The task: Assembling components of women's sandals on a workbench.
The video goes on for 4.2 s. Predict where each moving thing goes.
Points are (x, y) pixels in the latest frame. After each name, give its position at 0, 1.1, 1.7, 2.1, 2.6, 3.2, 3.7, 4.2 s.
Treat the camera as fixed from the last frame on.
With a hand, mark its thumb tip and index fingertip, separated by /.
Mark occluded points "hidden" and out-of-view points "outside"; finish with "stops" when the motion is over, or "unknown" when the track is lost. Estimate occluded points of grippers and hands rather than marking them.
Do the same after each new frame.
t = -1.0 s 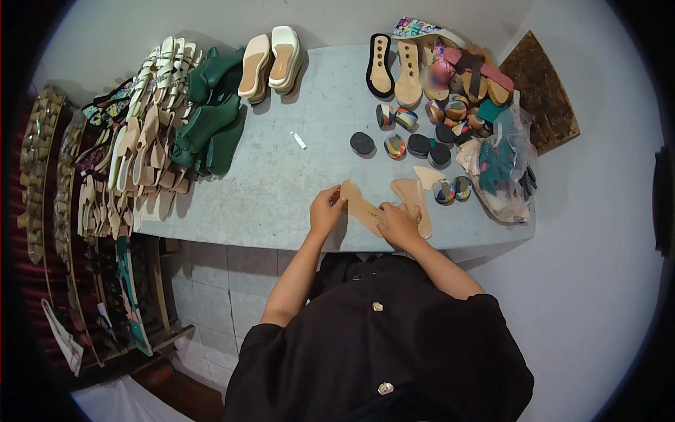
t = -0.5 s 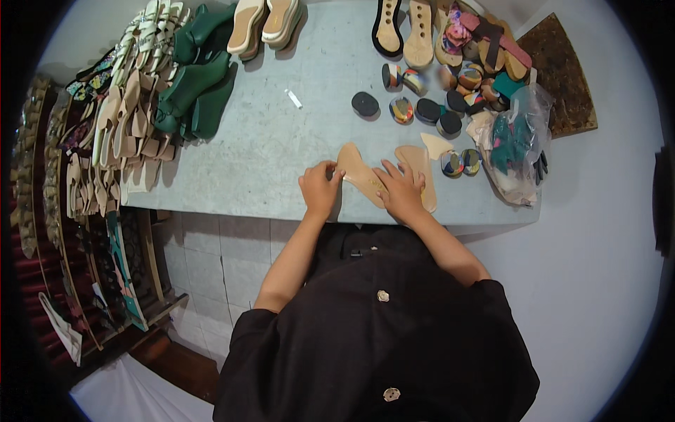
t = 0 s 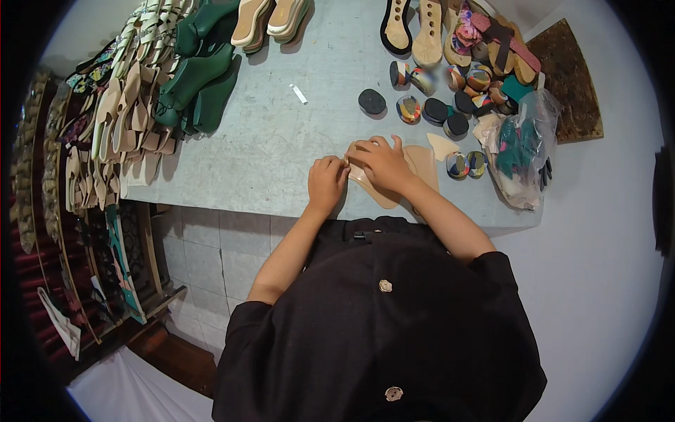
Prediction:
tan insole with gold logo: (372, 187) (370, 178) (378, 169) (376, 168) (373, 168) stops
clear plastic strip: hidden (390, 183) (469, 178) hidden hidden hidden hidden hidden
left hand: (347, 170)/(344, 166) (347, 161)/(344, 162) (345, 161)/(340, 161) (350, 163)/(344, 161) (347, 159)/(346, 156) (347, 158)/(348, 157) (350, 158)/(347, 159) (348, 151)/(346, 148)
right hand: (369, 166)/(353, 153) (397, 171)/(391, 165) (497, 189)/(497, 188) (418, 165)/(413, 157) (358, 151)/(354, 134) (358, 150)/(356, 134) (356, 151)/(348, 136) (357, 148)/(352, 144)

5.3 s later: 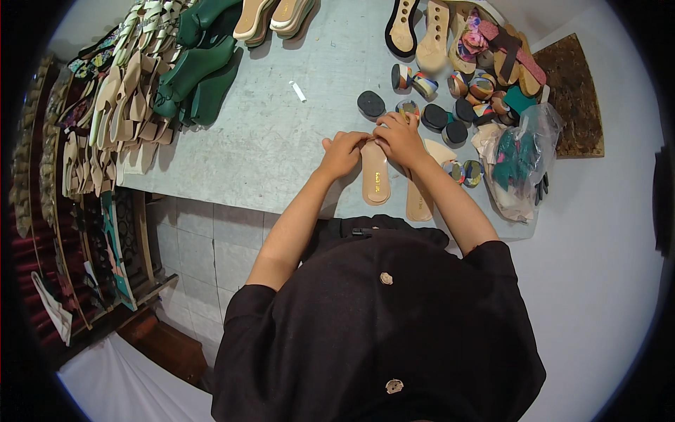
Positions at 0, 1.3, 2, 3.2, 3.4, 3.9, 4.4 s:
tan insole with gold logo: (374, 171) (402, 204) (374, 172) (374, 168) (376, 169) (375, 165) (377, 155)
left hand: (358, 149)/(369, 137) (364, 146)/(369, 137) (380, 177)/(390, 171) (369, 181)/(360, 164) (376, 175)/(369, 147) (377, 174)/(368, 148) (389, 174)/(359, 136)
right hand: (378, 142)/(378, 137) (426, 194)/(429, 185) (374, 143)/(373, 120) (379, 139)/(380, 131) (380, 153)/(379, 137) (423, 181)/(431, 165) (402, 191)/(429, 164)

